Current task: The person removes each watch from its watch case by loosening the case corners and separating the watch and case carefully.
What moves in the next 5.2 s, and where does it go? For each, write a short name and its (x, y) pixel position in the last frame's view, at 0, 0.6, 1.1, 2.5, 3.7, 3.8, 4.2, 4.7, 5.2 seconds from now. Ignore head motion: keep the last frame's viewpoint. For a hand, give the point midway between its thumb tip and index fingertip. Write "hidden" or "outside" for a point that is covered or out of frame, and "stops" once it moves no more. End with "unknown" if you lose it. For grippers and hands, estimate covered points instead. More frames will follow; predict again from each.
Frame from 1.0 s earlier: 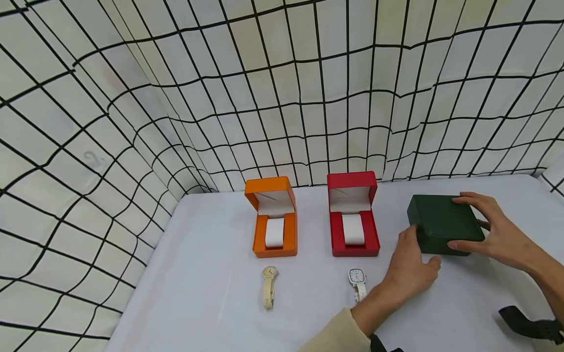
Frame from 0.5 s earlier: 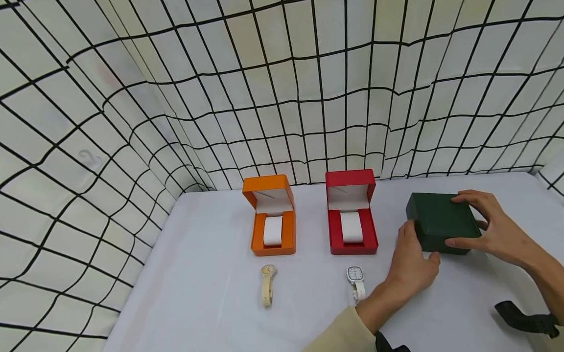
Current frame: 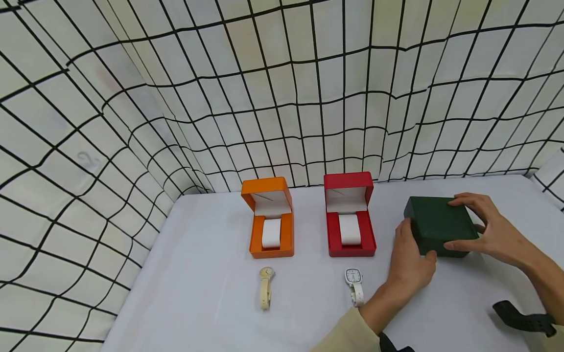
dark green watch box: (441, 226) (442, 227) (442, 227) (443, 223) (439, 215) stops
right hand: (434, 223) (436, 223) (436, 212) (437, 190) (448, 175) (449, 176) (454, 194) (433, 217) (421, 225)

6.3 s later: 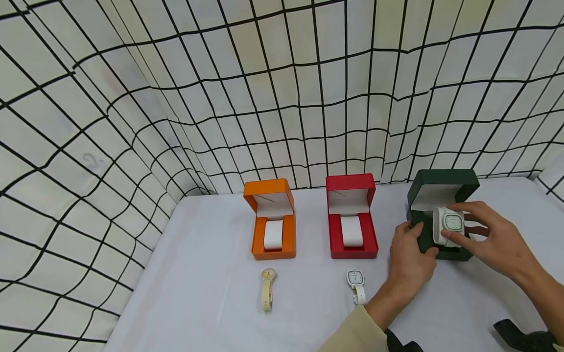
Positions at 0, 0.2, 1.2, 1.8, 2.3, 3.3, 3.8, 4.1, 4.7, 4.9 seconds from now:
pale green wristwatch: (452, 226) (455, 225) (458, 230) (449, 235) (449, 237) (450, 239) (453, 239) stops
white watch cushion: (448, 227) (449, 226) (453, 231) (446, 236) (445, 238) stops
left hand: (419, 234) (418, 233) (427, 213) (430, 217) (430, 219) (429, 224) (430, 228) stops
right hand: (432, 221) (435, 220) (438, 223) (430, 233) (427, 233) (428, 237) (429, 239) (432, 238) stops

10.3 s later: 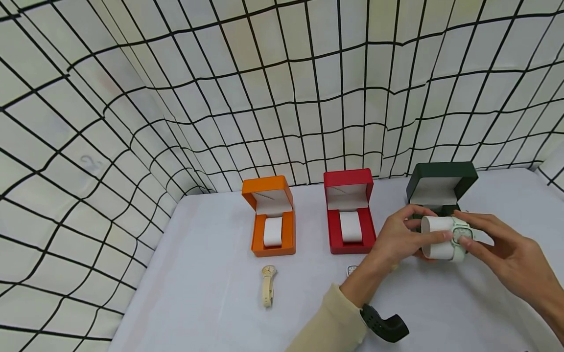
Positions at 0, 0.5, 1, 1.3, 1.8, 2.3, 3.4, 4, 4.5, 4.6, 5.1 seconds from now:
pale green wristwatch: (461, 240) (462, 240) (467, 244) (468, 254) (464, 268) (459, 282) stops
white watch cushion: (438, 238) (438, 235) (434, 229) (429, 226) (430, 224) (433, 228) (439, 229) (448, 231) (451, 225) (450, 224) (445, 223)
left hand: (430, 226) (430, 224) (421, 221) (415, 218) (417, 217) (417, 218) (417, 220) (425, 224) (429, 225) (429, 225) (424, 225)
right hand: (445, 228) (447, 230) (452, 234) (452, 239) (447, 251) (441, 264) (448, 259) (443, 236) (445, 229) (444, 228) (440, 227)

